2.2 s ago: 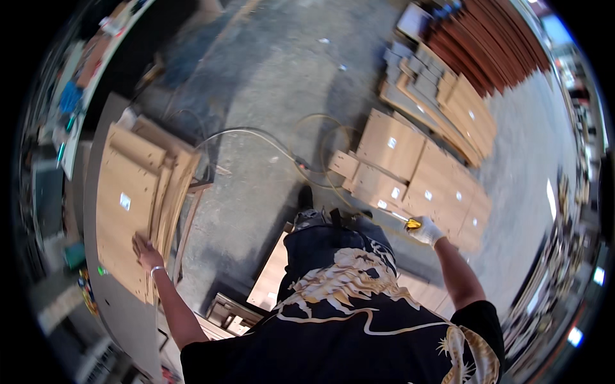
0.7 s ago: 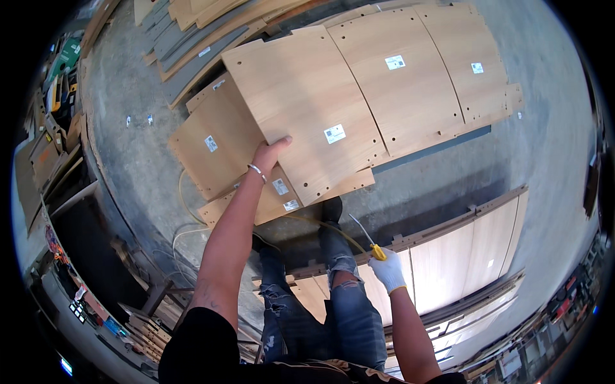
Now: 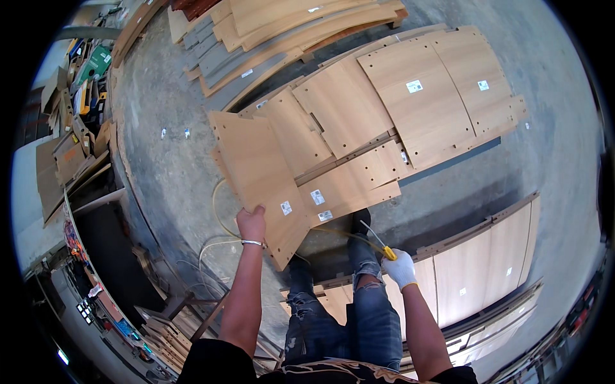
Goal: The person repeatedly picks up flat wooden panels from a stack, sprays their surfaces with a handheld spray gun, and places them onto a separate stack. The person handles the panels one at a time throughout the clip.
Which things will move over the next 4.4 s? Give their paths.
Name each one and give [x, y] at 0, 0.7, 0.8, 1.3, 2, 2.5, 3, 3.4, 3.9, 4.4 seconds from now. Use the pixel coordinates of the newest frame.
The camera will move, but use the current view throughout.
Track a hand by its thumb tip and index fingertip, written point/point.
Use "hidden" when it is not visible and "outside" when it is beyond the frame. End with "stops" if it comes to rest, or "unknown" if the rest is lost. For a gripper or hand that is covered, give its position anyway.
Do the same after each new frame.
yellow air spray gun: [388, 252] [371, 225] [369, 227] [339, 253] [343, 242] [299, 236] [284, 245] [328, 239] [332, 237] [355, 242]
notched wooden panel with label: [261, 182] [232, 197] [226, 197] [225, 203] [185, 176] [195, 207] [191, 246] [222, 236] [243, 222] [265, 215]
left hand: [264, 204]/[262, 201] [257, 215]/[253, 210] [253, 215]/[250, 211] [236, 206]/[233, 202] [216, 203]/[211, 201] [237, 240]/[232, 237] [237, 288]/[233, 276] [197, 243]/[206, 242] [186, 177]/[194, 190] [216, 244]/[212, 236]
right hand: [385, 258]/[387, 256] [368, 233]/[373, 228] [367, 235]/[371, 230] [348, 258]/[350, 254] [341, 249]/[347, 246] [296, 242]/[304, 238] [284, 256]/[288, 249] [337, 244]/[339, 241] [341, 245]/[341, 242] [356, 251]/[359, 246]

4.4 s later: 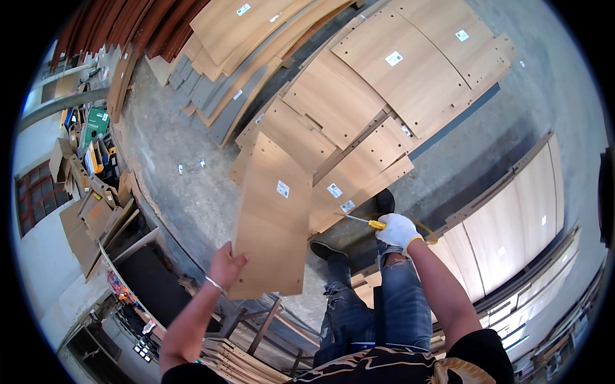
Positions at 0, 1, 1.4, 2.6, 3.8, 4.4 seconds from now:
yellow air spray gun: [377, 225] [357, 190] [339, 146] [310, 111] [348, 138] [349, 168]
notched wooden panel with label: [273, 221] [267, 185] [287, 184] [289, 191] [285, 202] [234, 219]
left hand: [247, 256]/[243, 250] [302, 193]/[281, 179] [343, 173]/[317, 162] [345, 174]/[321, 168] [341, 187]/[318, 179] [267, 217]/[265, 214]
right hand: [379, 233]/[381, 228] [353, 200]/[363, 195] [349, 153]/[357, 150] [319, 113]/[326, 108] [352, 148]/[360, 141] [346, 189]/[348, 186]

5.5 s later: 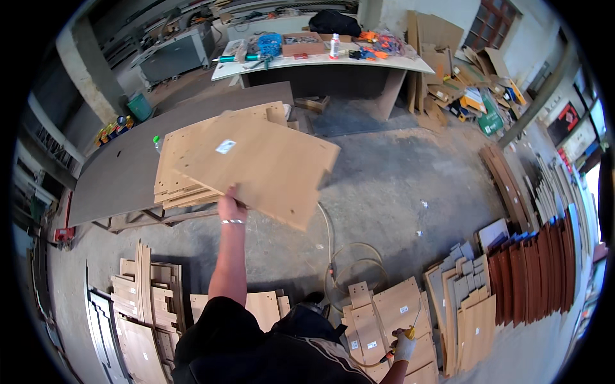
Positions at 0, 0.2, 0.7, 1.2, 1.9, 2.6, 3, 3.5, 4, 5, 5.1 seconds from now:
yellow air spray gun: [410, 333] [411, 348] [398, 359] outside outside outside outside [364, 383] [371, 367] [403, 368] [404, 367]
notched wooden panel with label: [258, 166] [228, 144] [231, 148] stops
notched wooden panel with label: outside outside outside outside outside outside [409, 363] [411, 335] [405, 332] [401, 329] [400, 328]
left hand: [233, 183]/[233, 180] [210, 164]/[211, 164] [217, 172]/[222, 180] [279, 223]/[280, 231] [389, 373]/[387, 371] outside/[405, 380] [399, 364]/[399, 359] [393, 342]/[391, 337] [403, 332]/[402, 327] [384, 310]/[384, 306] [382, 310]/[383, 306]
right hand: [400, 331]/[399, 331] [401, 343]/[400, 343] [390, 354]/[390, 354] outside outside outside outside [363, 379]/[362, 378] [369, 363]/[366, 362] [400, 365]/[400, 362] [401, 365]/[401, 362]

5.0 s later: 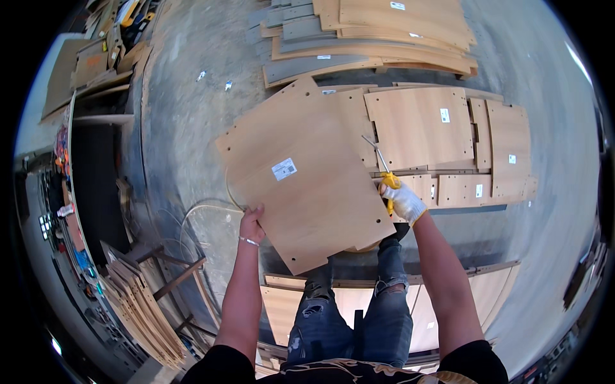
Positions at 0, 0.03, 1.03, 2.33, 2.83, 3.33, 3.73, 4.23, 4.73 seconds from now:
yellow air spray gun: [390, 181] [386, 181] [381, 210] [318, 258] [341, 213] [325, 185] [340, 265] [293, 270] [306, 252]
notched wooden panel with label: [303, 176] [301, 177] [349, 168] [248, 191] [284, 183] [286, 187] [229, 204] [207, 245] [204, 273]
left hand: [259, 203]/[262, 193] [261, 203]/[263, 193] [320, 235]/[322, 234] [247, 215]/[241, 211] [281, 196]/[274, 193] [278, 190]/[277, 187] [231, 204]/[231, 202] [200, 239]/[209, 230] [197, 269]/[203, 260]
right hand: [379, 189]/[376, 183] [376, 190]/[373, 183] [368, 209]/[377, 200] [318, 260]/[320, 255] [334, 216]/[340, 214] [323, 193]/[332, 192] [336, 273]/[342, 268] [294, 278]/[304, 269] [306, 267]/[311, 256]

